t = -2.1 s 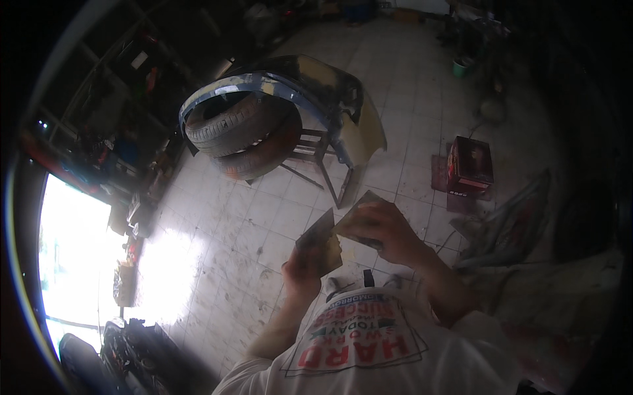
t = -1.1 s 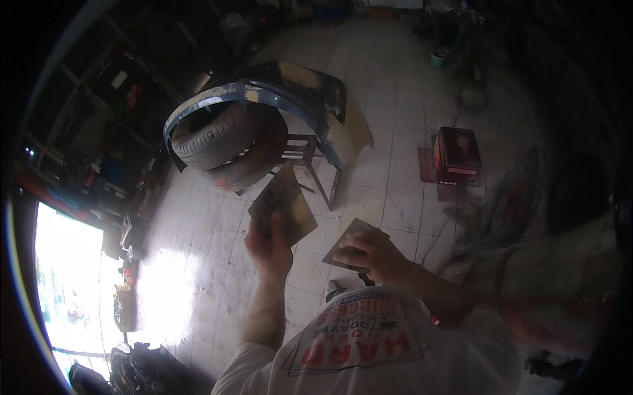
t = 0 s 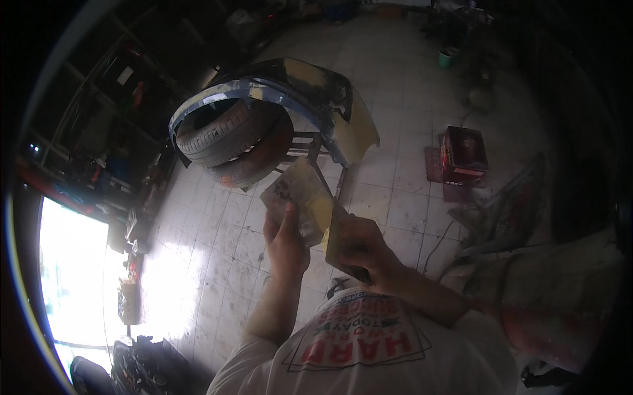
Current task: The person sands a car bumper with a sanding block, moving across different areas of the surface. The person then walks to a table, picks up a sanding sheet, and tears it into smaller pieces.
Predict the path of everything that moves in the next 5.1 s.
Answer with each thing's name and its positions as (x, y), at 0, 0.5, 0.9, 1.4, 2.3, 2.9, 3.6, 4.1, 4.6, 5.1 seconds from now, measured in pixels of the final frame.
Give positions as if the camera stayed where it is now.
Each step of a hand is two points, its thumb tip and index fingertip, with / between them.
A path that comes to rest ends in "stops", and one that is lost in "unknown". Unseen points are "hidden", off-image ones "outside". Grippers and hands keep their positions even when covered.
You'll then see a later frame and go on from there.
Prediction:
large metal putty spreader: (300, 200) (323, 216) (315, 209) (303, 203) (307, 213) (305, 228) (330, 223) (315, 210) (306, 210) (325, 224)
small metal putty spreader: (346, 242) (357, 218) (346, 232) (366, 247) (348, 246) (338, 241) (369, 230) (366, 240) (353, 245) (361, 223)
left hand: (288, 208)/(286, 194) (321, 229)/(317, 213) (302, 212)/(303, 200) (300, 211)/(298, 197) (298, 218)/(297, 207) (302, 235)/(300, 222) (321, 227)/(319, 215) (315, 216)/(315, 199) (294, 213)/(296, 201) (325, 236)/(321, 219)
right hand: (345, 266)/(336, 253) (364, 242)/(344, 232) (354, 258)/(343, 245) (357, 262)/(343, 255) (346, 268)/(338, 257) (344, 261)/(322, 253) (377, 254)/(357, 243) (369, 254)/(347, 244) (349, 270)/(338, 262) (368, 247)/(348, 241)

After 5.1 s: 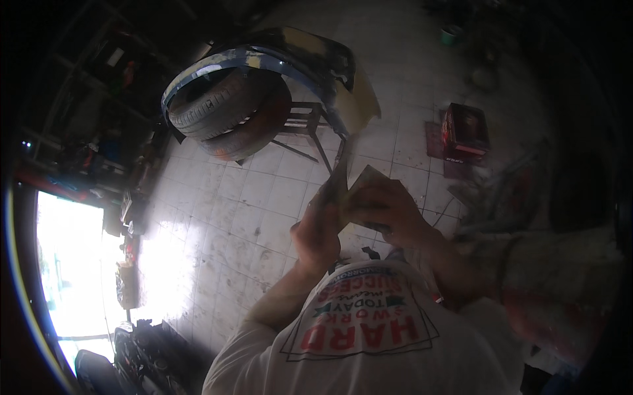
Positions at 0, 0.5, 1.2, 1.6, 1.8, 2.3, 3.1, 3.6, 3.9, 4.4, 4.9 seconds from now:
large metal putty spreader: (331, 196) (331, 196) (308, 173) (302, 173) (306, 167) (334, 192) (322, 196) (339, 200) (322, 184) (327, 193) (331, 177)
small metal putty spreader: (368, 196) (377, 178) (364, 205) (360, 200) (347, 212) (372, 195) (382, 205) (386, 191) (359, 224) (397, 187) (378, 200)
left hand: (331, 209)/(326, 190) (316, 189)/(318, 181) (302, 177)/(300, 161) (287, 176)/(285, 160) (293, 169)/(294, 159) (328, 200)/(324, 185) (307, 195)/(308, 185) (328, 201)/(329, 193) (314, 193)/(311, 180) (320, 193)/(320, 183) (321, 186)/(317, 166)
right hand: (375, 221)/(355, 215) (376, 205)/(361, 188) (363, 225)/(341, 216) (356, 226)/(336, 217) (347, 235)/(337, 221) (367, 218)/(354, 209) (381, 223)/(371, 199) (391, 215)/(370, 196) (368, 244)/(347, 235) (386, 211)/(372, 196) (375, 228)/(357, 215)

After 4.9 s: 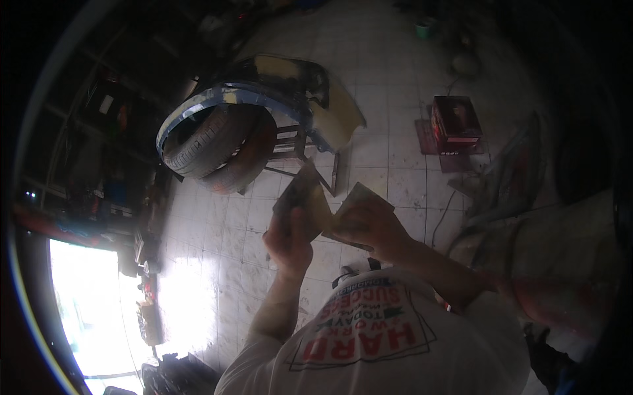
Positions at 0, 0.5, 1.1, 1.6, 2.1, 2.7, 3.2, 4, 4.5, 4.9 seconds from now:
large metal putty spreader: (305, 201) (282, 200) (309, 210) (320, 210) (334, 200) (287, 196) (362, 208) (394, 120) (392, 159) (379, 194)
small metal putty spreader: (358, 214) (340, 234) (350, 218) (382, 196) (372, 194) (365, 221) (400, 190) (425, 132) (396, 141) (383, 184)
left hand: (296, 212)/(290, 194) (271, 209)/(267, 192) (307, 219)/(303, 204) (305, 207)/(309, 197) (318, 207)/(314, 188) (283, 207)/(278, 190) (356, 212)/(352, 204) (382, 120)/(388, 120) (380, 158)/(383, 157) (371, 193)/(368, 187)
right hand: (361, 241)/(339, 233) (337, 256)/(325, 248) (361, 243)/(335, 234) (381, 213)/(361, 203) (373, 235)/(352, 226) (365, 252)/(348, 242) (409, 211)/(393, 199) (428, 134)/(418, 126) (402, 136)/(395, 144) (358, 153)/(351, 138)

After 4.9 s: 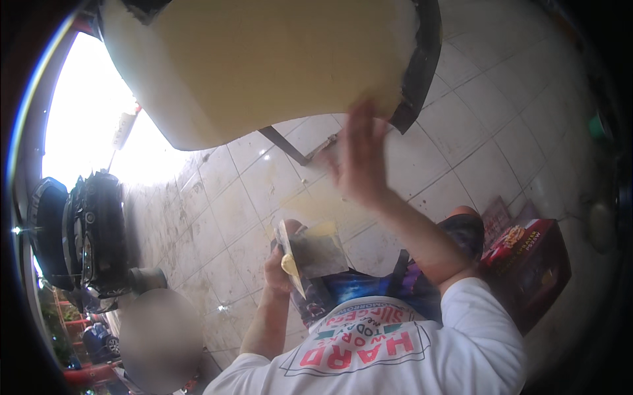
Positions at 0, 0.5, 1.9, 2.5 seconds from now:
large metal putty spreader: (289, 259) (288, 269) (304, 213) (326, 203)
small metal putty spreader: (318, 251) (321, 278) (365, 241) (368, 216)
left hand: (274, 246)/(296, 228) (280, 259)/(301, 244) (297, 221)/(296, 211) (318, 212)/(319, 207)
right hand: (317, 169)/(326, 128) (376, 165)/(386, 136) (371, 256)/(346, 252) (371, 246)/(346, 241)

